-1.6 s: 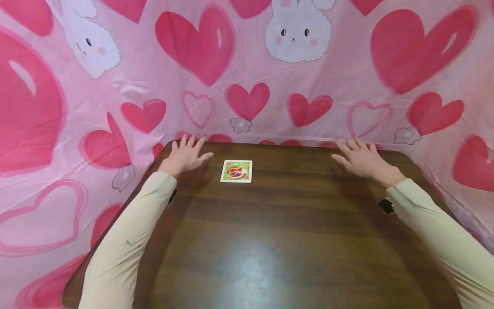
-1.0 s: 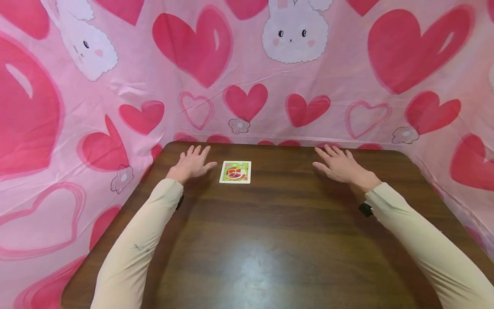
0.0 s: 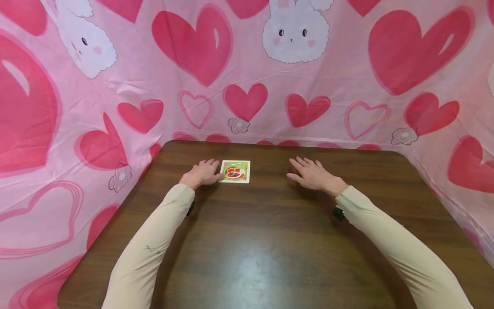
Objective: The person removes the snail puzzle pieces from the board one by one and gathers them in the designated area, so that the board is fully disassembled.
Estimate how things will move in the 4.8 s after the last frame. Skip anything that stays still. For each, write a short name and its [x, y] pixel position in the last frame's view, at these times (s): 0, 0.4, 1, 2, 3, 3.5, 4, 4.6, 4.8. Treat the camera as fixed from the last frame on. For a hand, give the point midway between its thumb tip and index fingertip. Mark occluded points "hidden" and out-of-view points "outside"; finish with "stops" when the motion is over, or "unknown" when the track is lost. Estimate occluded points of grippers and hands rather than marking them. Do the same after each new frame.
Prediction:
white snail puzzle board: [235, 172] [235, 172] [236, 172] [245, 176] [254, 181] [263, 183] [274, 184] [287, 185] [288, 185]
left hand: [220, 169] [221, 172] [224, 175] [233, 180] [244, 186] [251, 187] [261, 189] [274, 190] [274, 190]
right hand: [290, 168] [284, 170] [274, 176] [261, 181] [264, 184] unknown

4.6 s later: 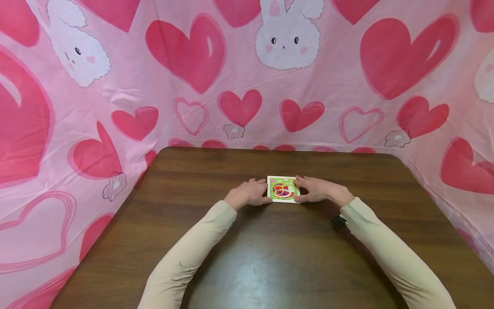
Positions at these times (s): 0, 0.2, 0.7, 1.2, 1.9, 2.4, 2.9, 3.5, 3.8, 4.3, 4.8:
left hand: [270, 195] [270, 195] [270, 196] [271, 185] [274, 180] [276, 179] [276, 183] stops

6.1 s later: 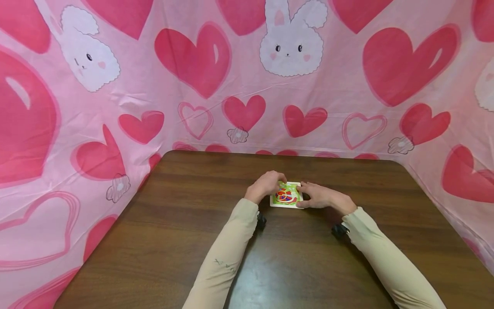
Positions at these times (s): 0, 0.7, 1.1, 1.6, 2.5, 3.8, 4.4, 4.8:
green and pink corner puzzle piece: [279, 184] [273, 181] [266, 180] [256, 179] [242, 179] [227, 184] stops
left hand: [282, 185] [276, 178] [270, 177] [258, 175] [242, 177] [225, 181] [225, 177] [236, 174]

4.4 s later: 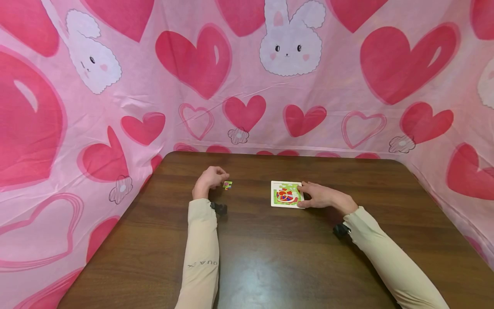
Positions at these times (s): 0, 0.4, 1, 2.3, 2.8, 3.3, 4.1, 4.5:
left hand: [227, 177] [237, 174] [251, 172] [279, 182] [285, 186] stops

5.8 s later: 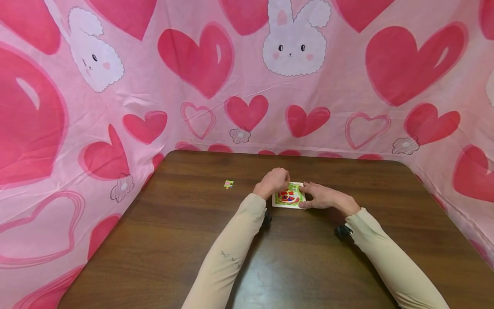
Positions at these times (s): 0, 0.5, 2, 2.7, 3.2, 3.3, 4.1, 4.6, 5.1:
green edge puzzle piece with tabs: [288, 184] [285, 182] [265, 182] [253, 184] [248, 185] [248, 185] [243, 185] stops
left hand: [287, 185] [286, 183] [262, 179] [250, 181] [245, 182] [244, 182] [241, 182] [252, 180] [264, 180]

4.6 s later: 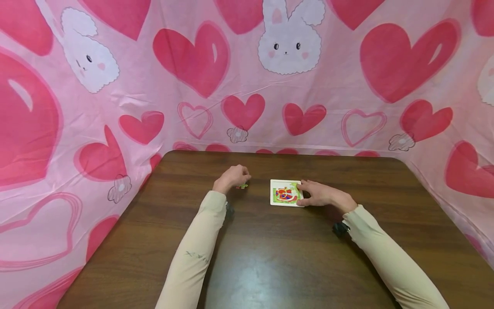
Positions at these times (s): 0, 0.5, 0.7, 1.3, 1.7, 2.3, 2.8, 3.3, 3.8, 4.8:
left hand: [250, 179] [262, 178] [267, 178] [279, 178] [287, 181] [292, 184] [294, 186] [293, 188] [293, 188] [294, 182]

